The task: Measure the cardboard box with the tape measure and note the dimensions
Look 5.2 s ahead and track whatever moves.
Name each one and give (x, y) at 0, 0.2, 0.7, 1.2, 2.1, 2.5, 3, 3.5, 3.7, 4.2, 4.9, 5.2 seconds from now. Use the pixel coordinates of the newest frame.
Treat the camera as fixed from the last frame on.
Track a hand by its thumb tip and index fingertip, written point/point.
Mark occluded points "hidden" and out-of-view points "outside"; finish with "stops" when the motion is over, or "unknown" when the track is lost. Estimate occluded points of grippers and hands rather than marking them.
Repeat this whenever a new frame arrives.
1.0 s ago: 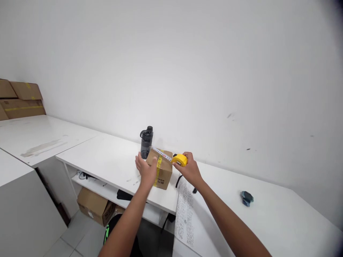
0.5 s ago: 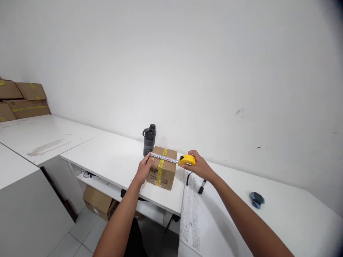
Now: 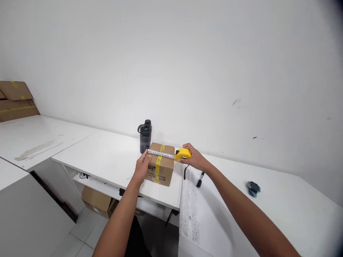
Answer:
small cardboard box with yellow tape: (160, 164) (160, 164) (161, 163) (161, 166) (165, 191) (167, 195) (168, 182) (166, 181) (167, 179) (172, 172) (173, 150) (173, 150)
yellow tape measure: (183, 154) (183, 153) (185, 155) (187, 150) (160, 165) (155, 167) (205, 172) (197, 171) (199, 172) (232, 177) (203, 176) (195, 168)
left hand: (150, 155)/(147, 149) (150, 155)/(147, 149) (152, 155)/(149, 149) (147, 165)/(144, 154) (141, 170)/(145, 166) (158, 183)/(146, 165) (156, 178)/(150, 164) (154, 175)/(149, 161) (155, 175)/(150, 161) (164, 172)/(153, 160) (203, 174)/(198, 170) (197, 163)/(190, 158)
right hand: (179, 160)/(183, 151) (179, 160)/(184, 151) (181, 162)/(186, 152) (181, 157)/(188, 146) (154, 173)/(158, 158) (150, 173)/(148, 157) (200, 178)/(198, 163) (193, 176)/(191, 161) (195, 178)/(195, 162) (222, 180)/(238, 170) (217, 176)/(204, 168) (210, 170)/(201, 161)

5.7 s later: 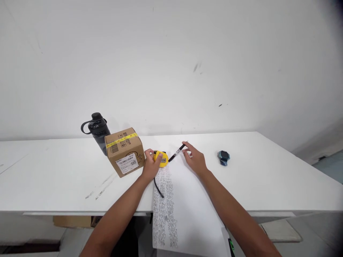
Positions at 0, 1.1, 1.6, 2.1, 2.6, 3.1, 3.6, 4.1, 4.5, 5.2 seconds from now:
black pen: (177, 152) (189, 159) (186, 159) (187, 160) (187, 159) (188, 160) (189, 158) (189, 159) (188, 159) (181, 156)
left hand: (161, 154)/(154, 153) (159, 151)/(159, 145) (158, 152)/(160, 149) (158, 152)/(160, 150) (158, 151)/(159, 148) (158, 151)/(158, 147) (158, 152)/(157, 149) (159, 152)/(157, 150) (159, 152)/(157, 150) (161, 153)/(160, 150)
right hand: (184, 151)/(182, 143) (175, 154)/(174, 157) (173, 157)/(176, 162) (173, 158)/(176, 163) (175, 157)/(178, 163) (175, 157)/(179, 164) (177, 157)/(180, 163) (177, 157)/(179, 163) (177, 157)/(181, 163) (185, 157)/(185, 148)

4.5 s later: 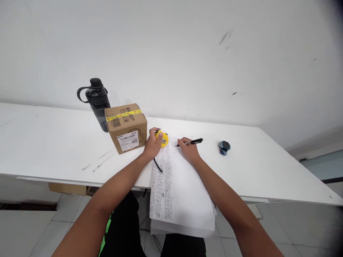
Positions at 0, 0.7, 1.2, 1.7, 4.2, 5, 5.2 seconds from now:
small cardboard box with yellow tape: (126, 128) (126, 128) (126, 128) (126, 128) (126, 128) (128, 138) (131, 137)
yellow tape measure: (162, 140) (163, 140) (164, 141) (167, 142) (107, 106) (108, 118) (122, 117)
black pen: (190, 143) (181, 139) (178, 134) (173, 134) (180, 140) stops
left hand: (161, 133)/(158, 131) (163, 134)/(162, 131) (163, 134)/(162, 131) (168, 138)/(164, 133) (155, 165)/(157, 163) (110, 128)/(105, 119) (108, 128)/(107, 119)
right hand: (179, 140)/(181, 146) (186, 141)/(187, 132) (184, 138)/(186, 130) (174, 143)/(180, 127) (112, 111)/(101, 106) (109, 120)/(99, 117) (121, 118)/(112, 116)

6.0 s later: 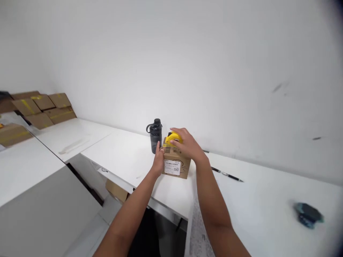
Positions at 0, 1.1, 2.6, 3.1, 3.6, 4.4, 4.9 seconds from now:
small cardboard box with yellow tape: (177, 158) (173, 160) (176, 161) (169, 182) (164, 185) (156, 189) (161, 183)
yellow tape measure: (173, 139) (170, 142) (186, 131) (180, 149) (181, 173) (158, 164) (192, 180)
left hand: (165, 147)/(159, 141) (164, 148)/(166, 142) (163, 155)/(162, 148) (158, 173)/(163, 167) unknown
right hand: (174, 139)/(171, 129) (171, 145)/(167, 131) (182, 130)/(189, 125) (180, 142)/(182, 144) (180, 166)/(181, 163) (156, 169)/(152, 151) (186, 186)/(189, 156)

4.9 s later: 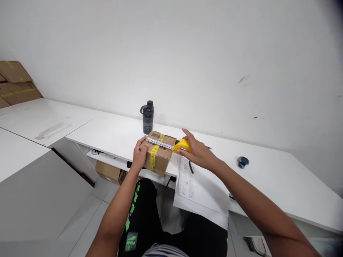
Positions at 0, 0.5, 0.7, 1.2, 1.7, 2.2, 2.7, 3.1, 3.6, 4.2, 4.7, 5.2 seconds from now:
small cardboard box with yellow tape: (159, 152) (158, 156) (159, 153) (163, 146) (158, 133) (158, 151) (161, 152) (161, 151) (160, 151) (159, 146) (157, 150) (159, 151)
yellow tape measure: (182, 146) (148, 134) (166, 130) (185, 199) (174, 189) (161, 124) (149, 130) (151, 132) (151, 133) (177, 142) (156, 132) (152, 132)
left hand: (147, 144)/(146, 136) (148, 145)/(145, 137) (151, 146)/(148, 138) (163, 146)/(164, 132) (162, 127)/(155, 128) (157, 138)/(152, 142) (153, 140)/(148, 133) (150, 140)/(147, 135) (148, 140)/(146, 137) stops
right hand: (179, 150)/(181, 130) (147, 137)/(144, 123) (163, 134)/(170, 120) (192, 187)/(191, 181) (181, 181)/(178, 171) (160, 118)/(168, 115) (145, 132)/(148, 120) (148, 135)/(152, 123) (152, 137)/(151, 129) (178, 147)/(179, 138) (156, 137)/(158, 130) (152, 136)/(154, 125)

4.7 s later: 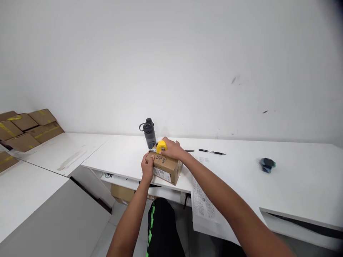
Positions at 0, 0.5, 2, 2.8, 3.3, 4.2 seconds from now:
small cardboard box with yellow tape: (166, 166) (168, 167) (163, 159) stops
yellow tape measure: (161, 147) (158, 147) (152, 152) (156, 147) stops
left hand: (152, 156)/(150, 152) (153, 156)/(151, 152) (190, 195)/(195, 195) (183, 170)/(175, 155) (201, 152)/(199, 148) (201, 151)/(200, 147)
right hand: (161, 153)/(162, 145) (156, 153)/(157, 142) (153, 148)/(157, 150) (197, 129)/(191, 127) (222, 153)/(222, 151) unknown

